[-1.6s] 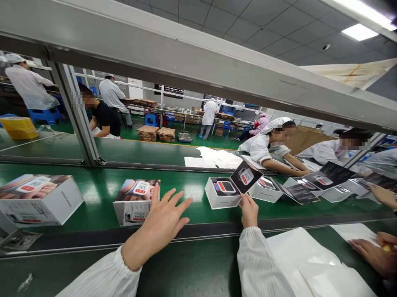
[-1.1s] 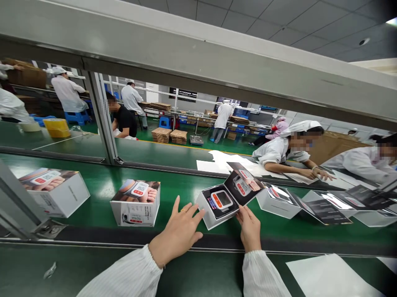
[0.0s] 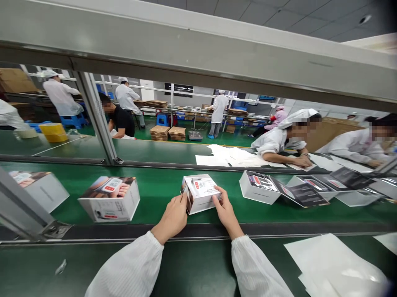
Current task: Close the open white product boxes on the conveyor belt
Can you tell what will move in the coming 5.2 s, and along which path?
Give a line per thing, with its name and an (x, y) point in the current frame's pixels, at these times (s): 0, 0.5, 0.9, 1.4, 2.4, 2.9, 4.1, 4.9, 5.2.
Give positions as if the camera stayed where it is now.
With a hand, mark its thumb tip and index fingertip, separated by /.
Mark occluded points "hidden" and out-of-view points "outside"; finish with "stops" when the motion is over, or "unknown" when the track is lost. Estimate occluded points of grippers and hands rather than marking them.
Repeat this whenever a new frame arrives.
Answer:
white product box: (200, 193) (204, 199) (194, 201) (180, 201) (106, 228) stops
white product box: (259, 187) (259, 187) (259, 187) (241, 186) (230, 187) (226, 200) (149, 200) stops
white product box: (313, 190) (313, 190) (313, 190) (313, 190) (313, 190) (313, 190) (268, 196) (254, 205) (227, 203)
left hand: (182, 210)/(190, 195) (191, 206)/(203, 190) (185, 208)/(193, 189) (178, 210)/(188, 180) (207, 195)/(212, 177) (208, 205)/(219, 178) (226, 215)/(233, 203) (217, 210)/(234, 187) (212, 209)/(225, 181)
right hand: (216, 196)/(216, 187) (209, 193)/(205, 188) (202, 200)/(197, 197) (265, 194)/(264, 199) (231, 190)/(236, 181) unknown

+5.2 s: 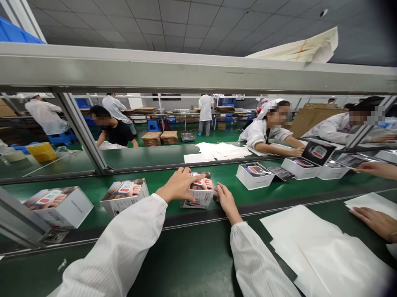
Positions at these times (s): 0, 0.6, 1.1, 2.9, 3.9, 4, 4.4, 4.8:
white product box: (198, 191) (179, 195) (86, 205) stops
white product box: (254, 175) (254, 175) (235, 176) (212, 191) (181, 195) stops
white product box: (300, 167) (300, 167) (300, 167) (300, 167) (300, 167) (300, 167) (300, 167) (225, 171)
left hand: (195, 201)/(205, 174) (175, 203)/(184, 176) (193, 205)/(199, 186) (205, 200)/(219, 177) (179, 199)/(189, 178) (184, 199)/(193, 181) (219, 263)/(229, 244) (219, 253)/(227, 240)
right hand: (217, 186)/(215, 183) (258, 183)/(256, 182) (253, 173)/(253, 179) unknown

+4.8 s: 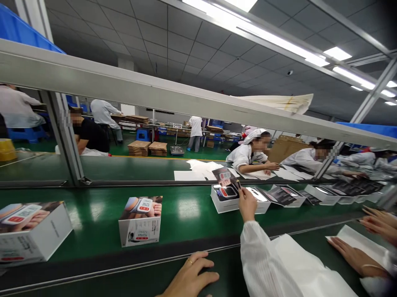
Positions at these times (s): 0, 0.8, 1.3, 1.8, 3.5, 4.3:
white product box: (226, 198) (210, 200) (199, 206) (190, 213) (9, 249) (9, 249)
white product box: (259, 200) (259, 200) (259, 200) (259, 200) (195, 215) (67, 229)
left hand: (209, 295)/(218, 278) (192, 217)/(196, 202) (191, 207)/(192, 194) (180, 228)/(196, 197) (188, 219)/(196, 190) (196, 279)/(210, 257)
right hand: (240, 188)/(238, 187) (230, 190)/(229, 182) (204, 210)/(207, 201) (203, 202)/(198, 203) unknown

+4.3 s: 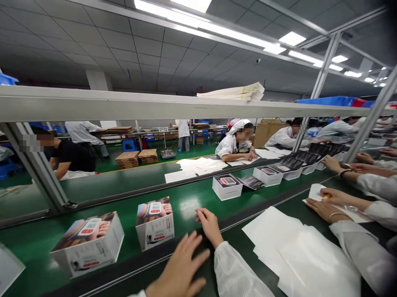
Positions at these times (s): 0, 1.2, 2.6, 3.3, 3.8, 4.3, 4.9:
white product box: (227, 186) (208, 192) (165, 218) outside stops
white product box: (268, 175) (268, 175) (268, 175) (268, 175) (268, 175) (268, 175) (211, 193)
left hand: (198, 270)/(207, 246) (211, 286)/(214, 259) (172, 224)/(180, 195) (191, 293)/(201, 268) (194, 295)/(201, 267) stops
right hand: (198, 210)/(194, 212) (225, 185)/(224, 189) (183, 200)/(180, 203) (188, 226)/(185, 226) (189, 228)/(185, 228) (189, 228)/(184, 228) (232, 190)/(232, 194)

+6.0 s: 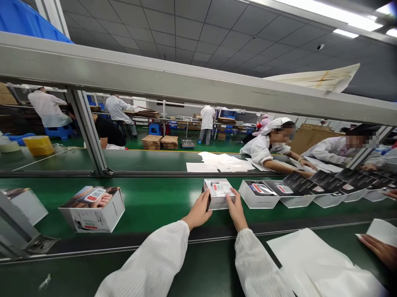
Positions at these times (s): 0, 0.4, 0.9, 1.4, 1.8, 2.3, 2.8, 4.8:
white product box: (218, 193) (205, 198) (181, 208) (64, 214) stops
white product box: (259, 194) (259, 194) (245, 196) (241, 197) (235, 197) (225, 203) (199, 214) (53, 220)
white product box: (294, 194) (294, 194) (294, 194) (294, 194) (294, 194) (294, 194) (255, 197) (199, 212)
left hand: (209, 213)/(210, 189) (201, 209)/(213, 183) (183, 216)/(191, 185) (198, 210)/(200, 183) (223, 213)/(224, 189) (210, 212)/(225, 187) (192, 213)/(200, 185) (195, 211)/(201, 184)
right hand: (229, 195)/(231, 189) (218, 187)/(209, 189) (263, 200)/(268, 201) unknown

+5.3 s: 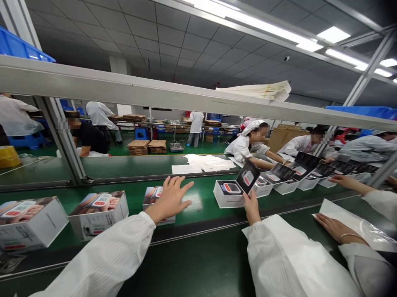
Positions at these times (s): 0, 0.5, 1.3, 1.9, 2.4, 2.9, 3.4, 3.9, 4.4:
white product box: (228, 193) (221, 195) (181, 207) (157, 202) stops
white product box: (261, 186) (261, 186) (261, 186) (261, 186) (225, 189) (210, 198) (197, 200) (182, 206) (172, 213)
white product box: hidden (269, 188) (269, 188) (269, 188) (269, 188) (269, 188) (269, 188) (269, 188) (231, 190)
left hand: (190, 202)/(193, 183) (216, 211)/(215, 189) (189, 208)/(193, 185) (185, 218)/(191, 193) (192, 241)/(202, 222) (201, 219)/(209, 203) (193, 214)/(196, 189) (194, 210)/(200, 183) (181, 211)/(184, 185)
right hand: (244, 192)/(245, 187) (230, 196)/(230, 191) (213, 193)/(210, 194) (222, 201)/(218, 201) (244, 186)/(244, 190) (230, 199)/(230, 191) (214, 200)/(215, 193) (204, 194)/(204, 190) (236, 193)/(237, 191)

